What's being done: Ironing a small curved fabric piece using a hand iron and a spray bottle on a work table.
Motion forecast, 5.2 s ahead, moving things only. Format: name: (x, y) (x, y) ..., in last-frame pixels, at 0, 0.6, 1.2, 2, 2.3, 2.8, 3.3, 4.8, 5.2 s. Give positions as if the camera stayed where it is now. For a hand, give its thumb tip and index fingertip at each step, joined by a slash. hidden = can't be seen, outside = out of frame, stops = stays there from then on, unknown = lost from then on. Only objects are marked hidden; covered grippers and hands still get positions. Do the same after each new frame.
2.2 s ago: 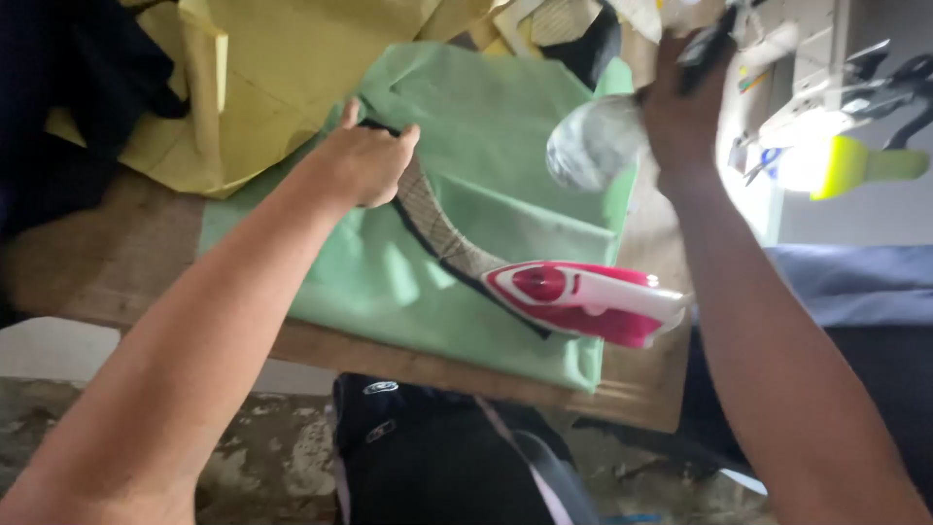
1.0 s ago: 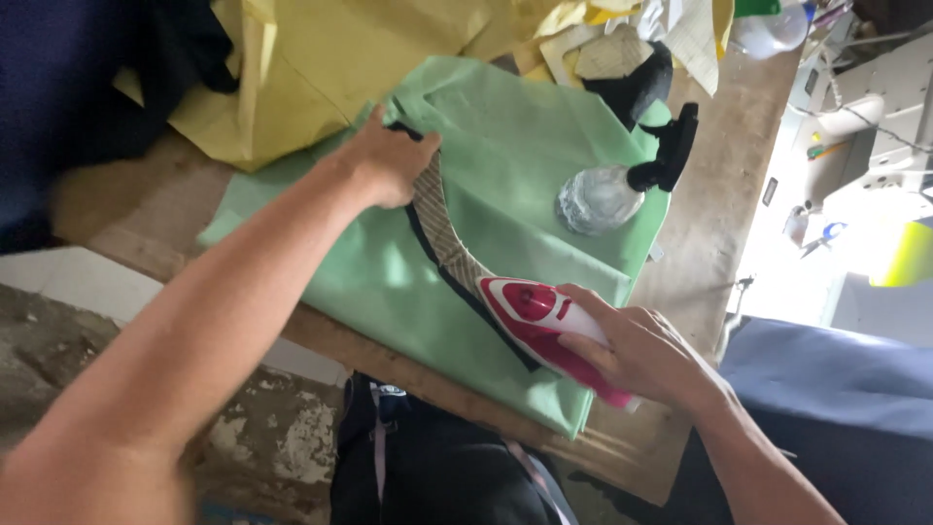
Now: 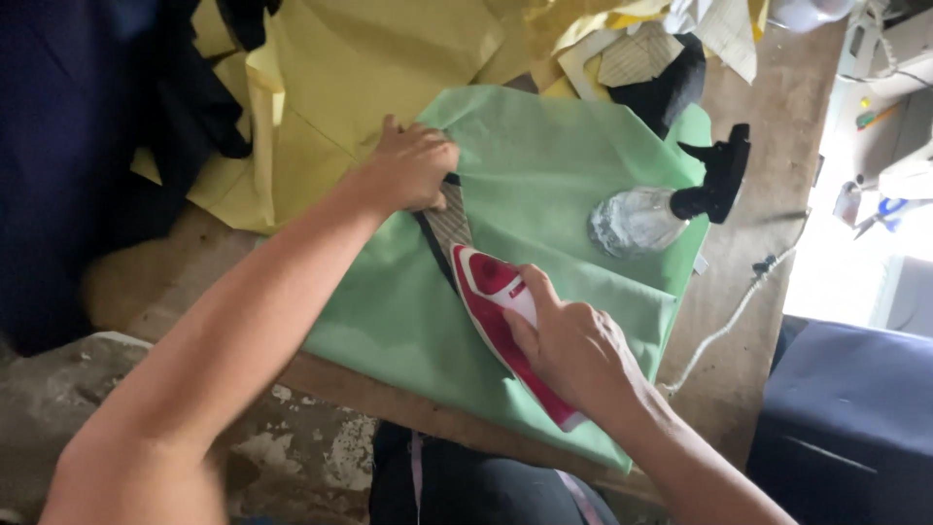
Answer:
pink and white iron: (516, 327) (507, 305) (530, 338) (573, 378) (594, 392) (612, 398) (529, 332) (593, 380) (597, 393)
curved navy and beige fabric piece: (450, 233) (453, 215) (466, 242) (481, 289) (499, 305) (488, 295) (458, 237) (483, 294) (485, 291)
left hand: (444, 211)/(449, 167) (454, 190)/(460, 168) (474, 232)/(454, 196) (501, 308)/(458, 199) (494, 309)/(457, 196) (479, 270)/(457, 202) (436, 241)/(455, 201) (500, 272)/(453, 199) (501, 269)/(453, 199)
right hand: (508, 316)/(523, 274) (496, 286)/(514, 246) (530, 330)/(541, 286) (573, 378)/(585, 335) (596, 396)/(606, 348) (622, 399)/(612, 341) (528, 309)/(528, 274) (601, 383)/(588, 342) (610, 398)/(600, 348)

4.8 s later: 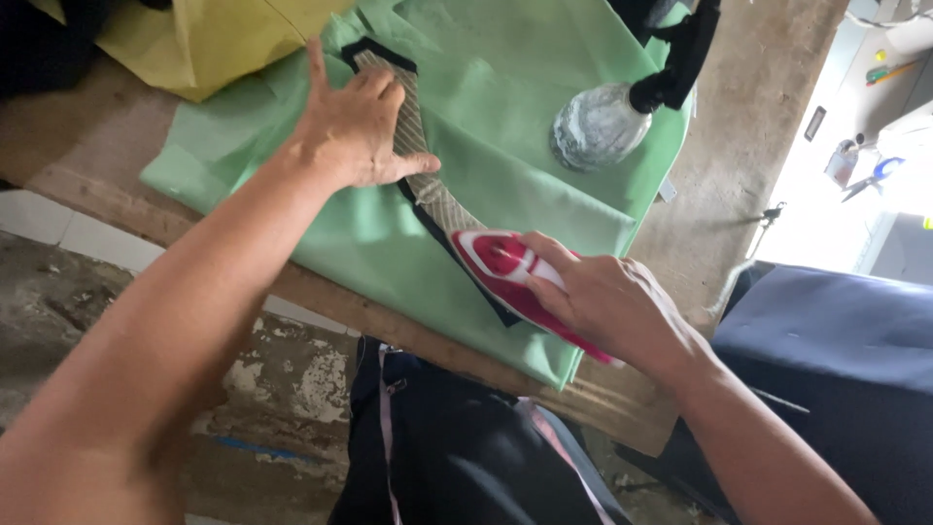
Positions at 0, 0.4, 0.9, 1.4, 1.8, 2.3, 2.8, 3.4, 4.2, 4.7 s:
pink and white iron: (531, 286) (536, 300) (530, 300) (528, 287) (533, 281) (528, 265) (528, 257) (522, 252) (514, 258) (524, 271)
curved navy and beige fabric piece: (429, 195) (431, 191) (432, 196) (432, 200) (429, 197) (428, 186) (435, 188) (434, 186) (435, 184) (439, 176)
left hand: (444, 166)/(400, 85) (445, 162)/(399, 83) (443, 167)/(395, 84) (436, 188)/(395, 88) (416, 141)/(397, 90) (397, 127)/(405, 131) (433, 117)/(410, 129) (425, 115)/(410, 127) (422, 130)/(406, 155) (448, 185)/(423, 144)
right hand: (531, 277)/(525, 241) (538, 292)/(537, 247) (531, 284)/(533, 249) (529, 270)/(537, 233) (532, 263)/(536, 231) (528, 256)/(530, 226) (523, 259)/(522, 220) (512, 259)/(516, 213) (506, 264)/(509, 220) (517, 265)/(528, 232)

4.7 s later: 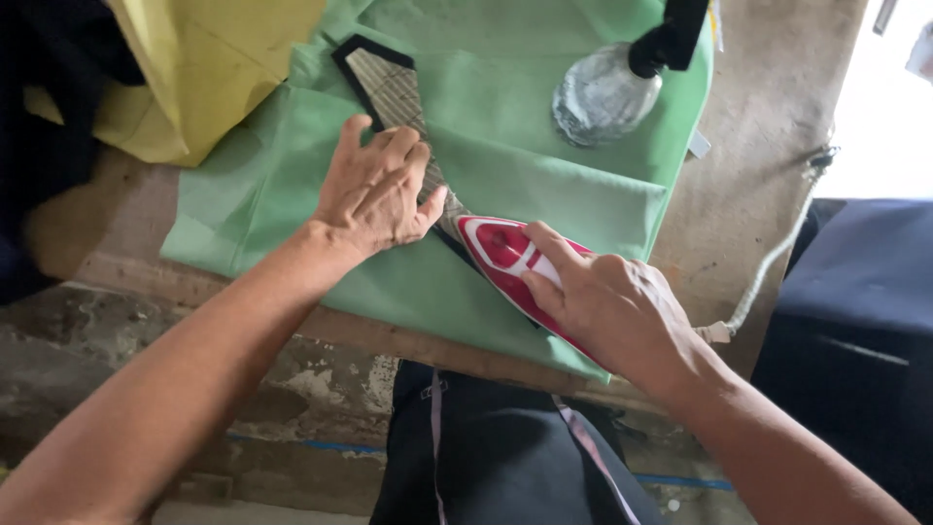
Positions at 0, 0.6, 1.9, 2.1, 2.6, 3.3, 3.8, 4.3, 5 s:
pink and white iron: (536, 277) (568, 309) (701, 382) (707, 359) (688, 337) (675, 330) (652, 268) (707, 277) (523, 291)
curved navy and beige fabric piece: (437, 187) (446, 208) (438, 240) (400, 265) (410, 295) (417, 288) (386, 282) (459, 271) (317, 335)
left hand: (448, 194)/(416, 156) (456, 203)/(417, 156) (432, 179)/(413, 167) (437, 178)/(416, 168) (446, 181)/(428, 152) (443, 180)/(429, 148) (499, 251)/(500, 220) (577, 221)/(557, 205) (388, 207)/(383, 218)
right hand: (527, 274)/(535, 233) (569, 298)/(576, 257) (747, 366)/(735, 318) (753, 338)/(739, 301) (720, 313)/(695, 280) (684, 301)/(670, 260) (647, 235)/(638, 197) (777, 242)/(742, 201) (516, 270)/(505, 230)

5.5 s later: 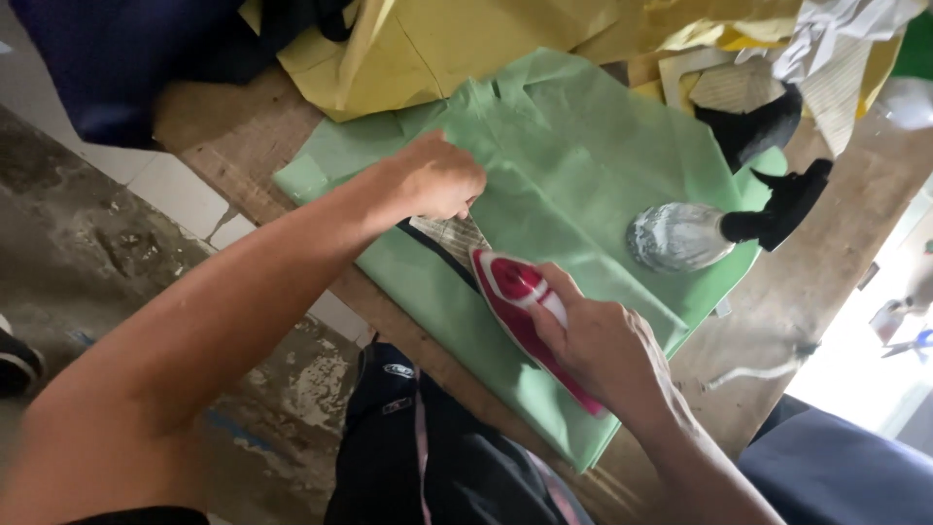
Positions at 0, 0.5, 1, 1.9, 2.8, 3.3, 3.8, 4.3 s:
pink and white iron: (536, 321) (521, 297) (504, 275) (479, 246) (478, 278) (514, 319) (521, 303) (598, 371)
curved navy and beige fabric piece: (459, 248) (451, 212) (418, 196) (371, 187) (371, 187) (436, 227) (446, 233) (516, 292)
left hand: (466, 218)/(456, 211) (443, 202)/(430, 203) (441, 193)/(423, 199) (400, 187)/(395, 197) (451, 270)/(425, 181) (459, 287)/(440, 207) (460, 283)/(450, 212) (493, 310)/(494, 237)
right hand: (532, 306)/(542, 273) (515, 273)/(527, 244) (503, 244)/(515, 222) (465, 206)/(478, 185) (458, 248)/(474, 212) (504, 287)/(517, 260) (516, 270)/(527, 243) (600, 341)/(601, 318)

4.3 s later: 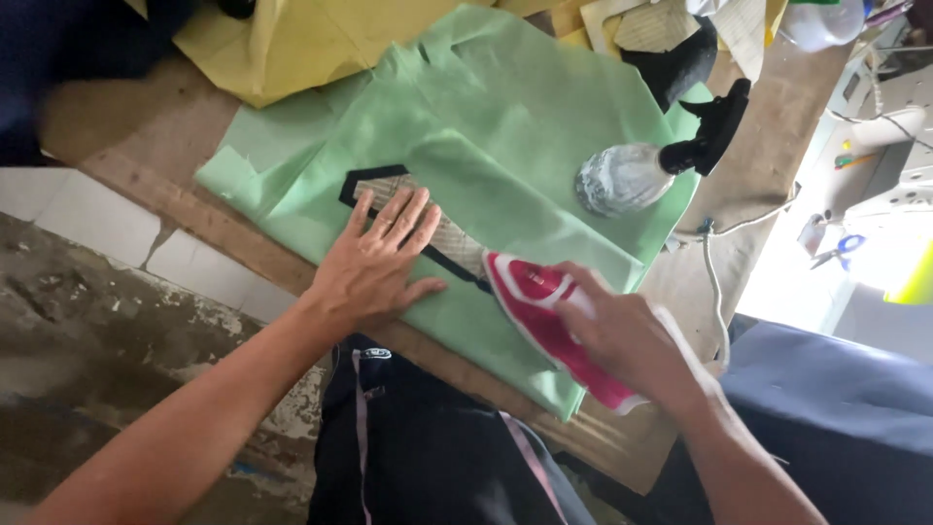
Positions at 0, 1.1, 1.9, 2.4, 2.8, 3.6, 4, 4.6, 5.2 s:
pink and white iron: (560, 324) (623, 297) (614, 282) (535, 321) (532, 317) (495, 269) (520, 300) (554, 357) (608, 324)
curved navy and beige fabric piece: (464, 255) (419, 228) (471, 225) (466, 221) (464, 218) (403, 210) (464, 218) (477, 226) (478, 236)
left hand: (450, 284)/(439, 210) (330, 169)/(312, 177) (463, 296)/(471, 228) (374, 184)/(319, 148) (370, 167)/(314, 121) (348, 199)/(302, 149) (464, 274)/(441, 205) (466, 274)/(441, 207) (470, 253)/(472, 252)
right hand: (557, 293)/(556, 272) (481, 271)/(488, 201) (599, 262)/(615, 220) (527, 303)/(537, 258) (522, 298)/(533, 253) (480, 247)/(486, 205) (508, 270)/(523, 230) (555, 334)/(568, 298) (611, 303)/(604, 278)

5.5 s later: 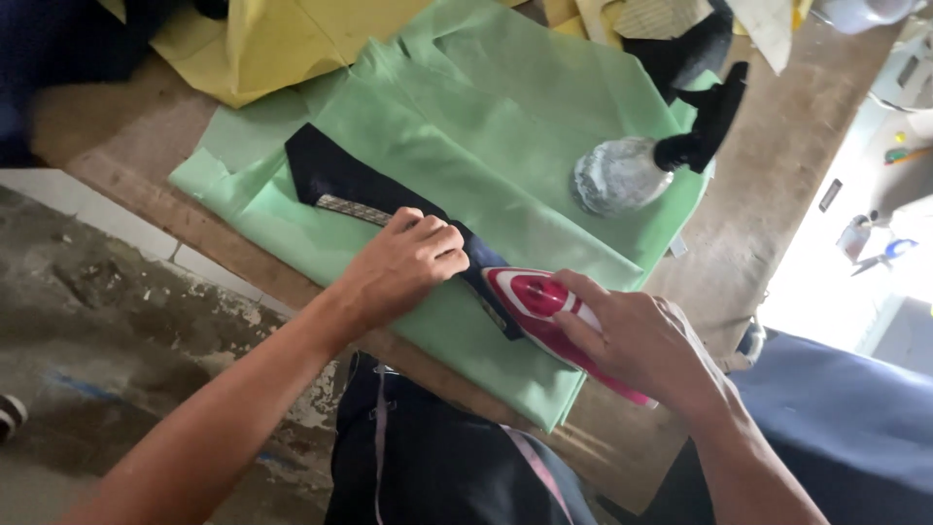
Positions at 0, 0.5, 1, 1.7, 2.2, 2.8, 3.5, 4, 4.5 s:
pink and white iron: (564, 324) (512, 282) (515, 290) (517, 290) (570, 358) (568, 328) (479, 272) (534, 306) (434, 244)
curved navy and beige fabric piece: (427, 219) (420, 212) (421, 216) (426, 216) (438, 227) (464, 274) (450, 286) (472, 295) (467, 297)
left hand: (461, 260)/(452, 264) (447, 254)/(447, 259) (449, 267)/(448, 262) (445, 259)/(452, 258) (470, 279)/(489, 277) (488, 344)/(502, 341) (424, 278)/(425, 276) (453, 293)/(452, 290) (380, 282)/(395, 274)
right hand: (556, 319)/(557, 283) (502, 274)/(507, 240) (507, 268)/(514, 239) (502, 271)/(516, 242) (567, 327)/(581, 309) (564, 306)/(566, 274) (459, 251)/(465, 222) (525, 292)/(525, 260) (409, 227)/(419, 200)

